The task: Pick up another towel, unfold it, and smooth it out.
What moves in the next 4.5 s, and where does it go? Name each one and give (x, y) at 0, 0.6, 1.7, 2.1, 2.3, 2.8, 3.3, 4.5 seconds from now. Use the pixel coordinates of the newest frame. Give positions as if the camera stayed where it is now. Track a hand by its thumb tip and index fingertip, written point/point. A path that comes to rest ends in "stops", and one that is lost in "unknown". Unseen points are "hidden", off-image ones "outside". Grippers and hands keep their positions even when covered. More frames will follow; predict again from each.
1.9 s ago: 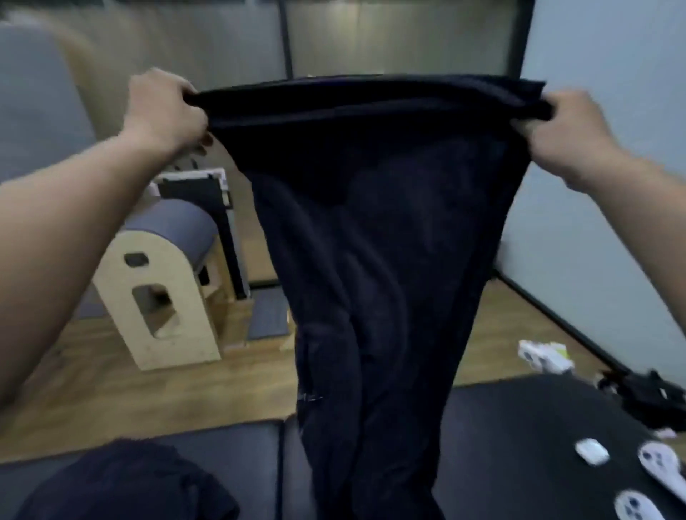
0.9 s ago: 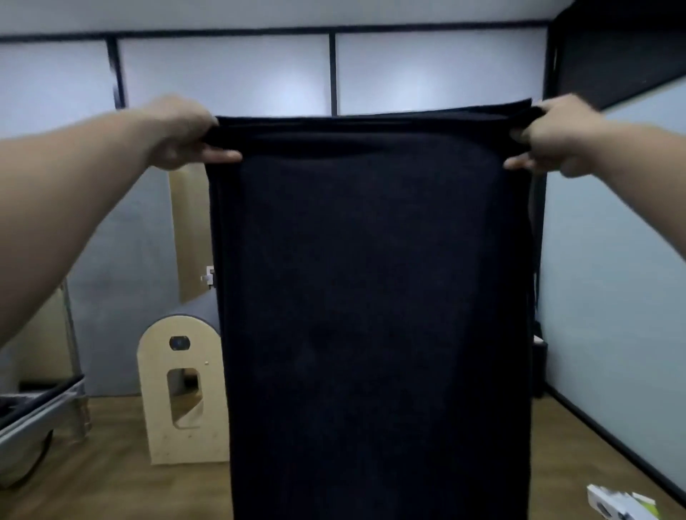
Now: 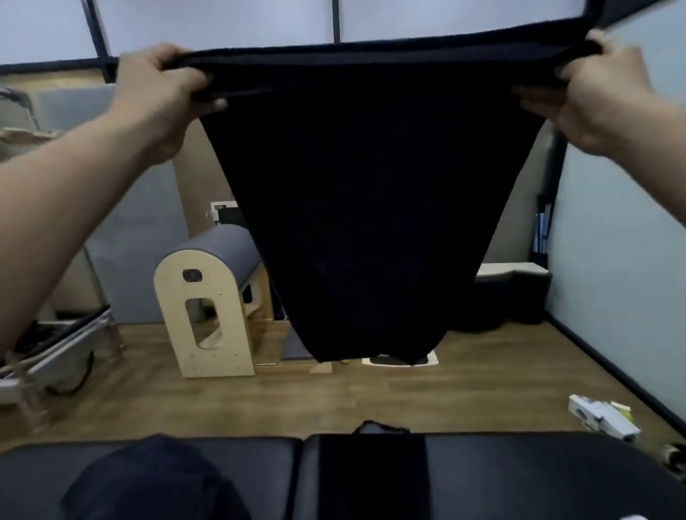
navy towel with white logo: (373, 193) outside outside outside outside (375, 512) (373, 506) (367, 484)
left hand: (207, 84)/(209, 69) outside outside outside (316, 505)/(313, 503) (318, 413)/(320, 417) (305, 416)/(306, 413) (295, 400)/(298, 390)
right hand: (561, 81)/(547, 44) outside outside outside/(451, 515) (420, 498)/(433, 469) (419, 428)/(423, 426) (441, 413)/(437, 414) (429, 411)/(419, 412)

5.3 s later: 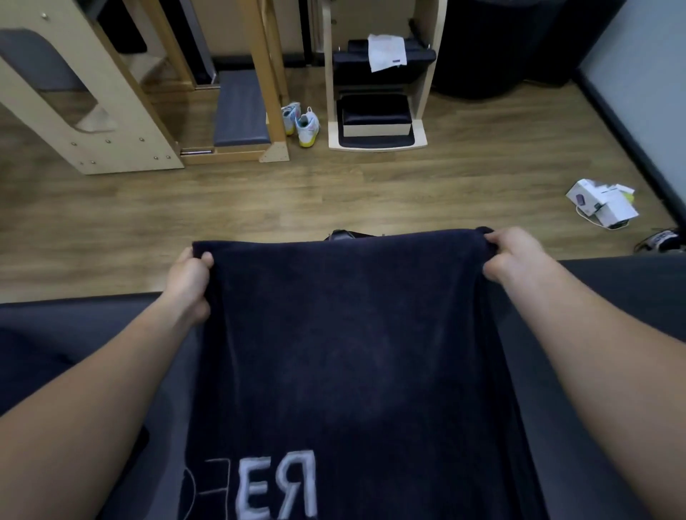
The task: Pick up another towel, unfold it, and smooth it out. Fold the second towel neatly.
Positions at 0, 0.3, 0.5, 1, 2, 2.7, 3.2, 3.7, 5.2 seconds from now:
navy towel with white logo: (352, 386) (367, 396) (372, 427) (375, 482) outside outside outside outside outside
left hand: (212, 261)/(222, 249) (224, 267)/(235, 254) (252, 285)/(234, 254) (255, 354)/(228, 324) outside outside outside outside outside
right hand: (481, 239)/(478, 233) (494, 262)/(485, 244) (493, 269)/(488, 247) (478, 324)/(500, 296) outside outside outside outside outside

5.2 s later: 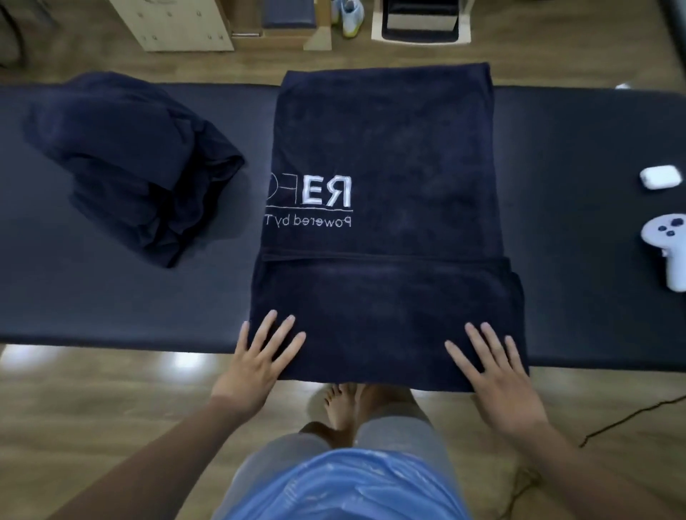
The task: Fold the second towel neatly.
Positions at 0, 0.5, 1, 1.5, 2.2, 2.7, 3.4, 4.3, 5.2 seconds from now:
navy towel with white logo: (386, 231) (382, 277) (384, 237) (383, 236) (383, 242) (387, 244) (385, 250) (377, 294) (384, 258)
left hand: (261, 387)/(292, 333) (235, 381)/(247, 366) (268, 285)/(271, 273) (343, 304)/(338, 268) (306, 357)/(305, 286) (288, 338)/(297, 293) (264, 248)/(264, 260) (245, 327)/(254, 315) (287, 234)/(262, 237)
right hand: (496, 406)/(455, 344) (541, 393)/(522, 380) (499, 289)/(495, 289) (426, 303)/(424, 277) (485, 359)/(495, 365) (540, 361)/(518, 348) (515, 266)/(506, 280) (546, 350)/(553, 343) (483, 241)/(498, 248)

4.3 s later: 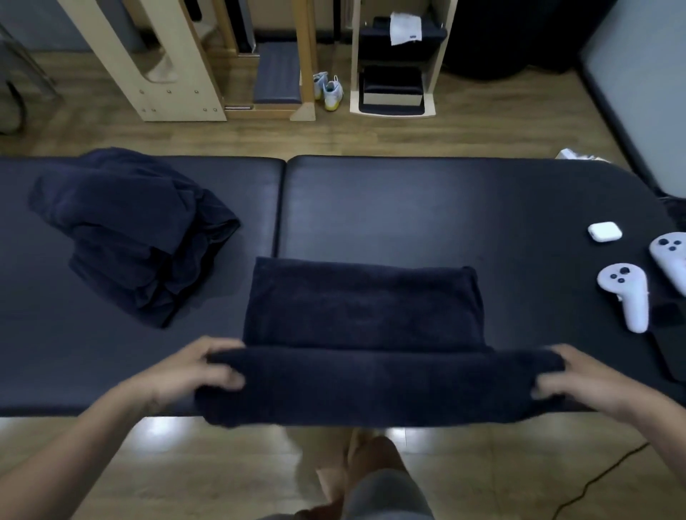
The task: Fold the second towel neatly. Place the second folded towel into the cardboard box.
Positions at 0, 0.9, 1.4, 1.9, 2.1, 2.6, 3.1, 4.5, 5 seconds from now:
navy towel with white logo: (370, 348) (360, 350) (360, 355) (367, 382) (406, 413) outside outside outside outside
left hand: (247, 388)/(253, 375) (282, 292)/(257, 295) (284, 300)/(280, 311) (305, 317)/(294, 316) (377, 345)/(363, 337) outside outside outside outside
right hand: (528, 397)/(533, 390) (462, 293)/(476, 299) (448, 338)/(451, 349) (461, 436)/(464, 447) outside outside outside outside outside

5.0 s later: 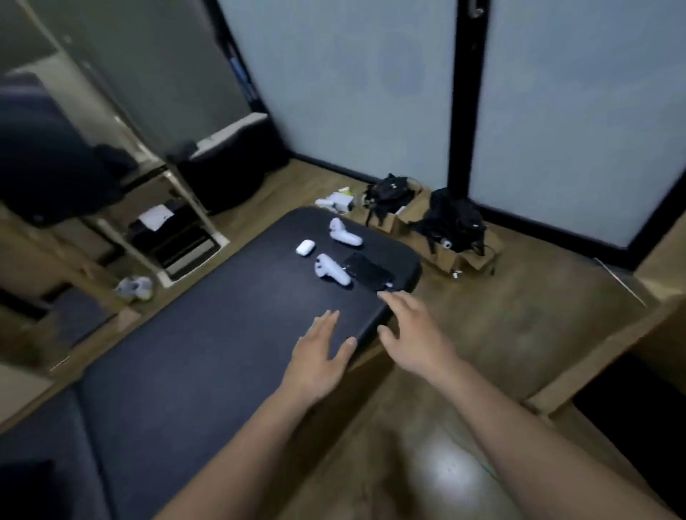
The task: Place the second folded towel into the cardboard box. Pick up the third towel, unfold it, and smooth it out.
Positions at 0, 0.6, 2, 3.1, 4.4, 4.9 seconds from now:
navy towel: (26, 490) (26, 490) (142, 398) (39, 468) (157, 383) (125, 382)
left hand: (352, 334)/(337, 306) outside (75, 494)/(68, 505) outside outside unknown
right hand: (380, 320)/(382, 286) (19, 513)/(13, 478) (68, 319)/(45, 331) (8, 374)/(14, 379) (122, 241)/(116, 239) (207, 218)/(208, 216)

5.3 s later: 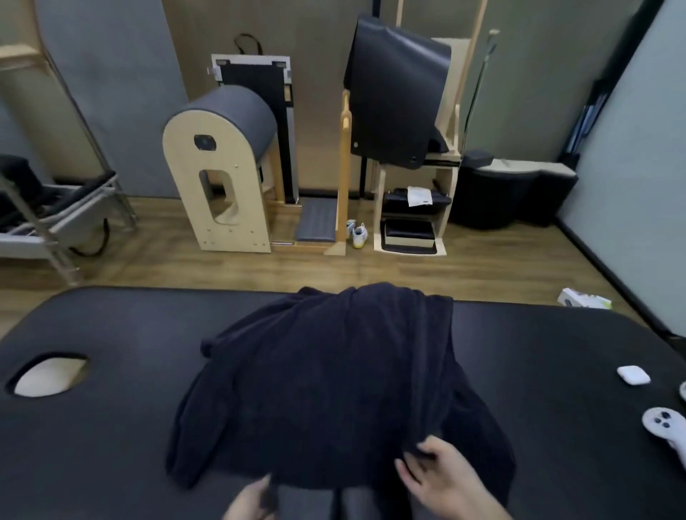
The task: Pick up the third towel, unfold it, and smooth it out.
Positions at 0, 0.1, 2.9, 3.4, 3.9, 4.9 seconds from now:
navy towel: (343, 391) (341, 386) (311, 369) (309, 382) (329, 413) (333, 401)
right hand: (408, 449)/(408, 437) (367, 461)/(367, 448) (330, 339)/(307, 343) (415, 329)/(408, 328) (470, 301)/(479, 303) (311, 431)/(300, 443)

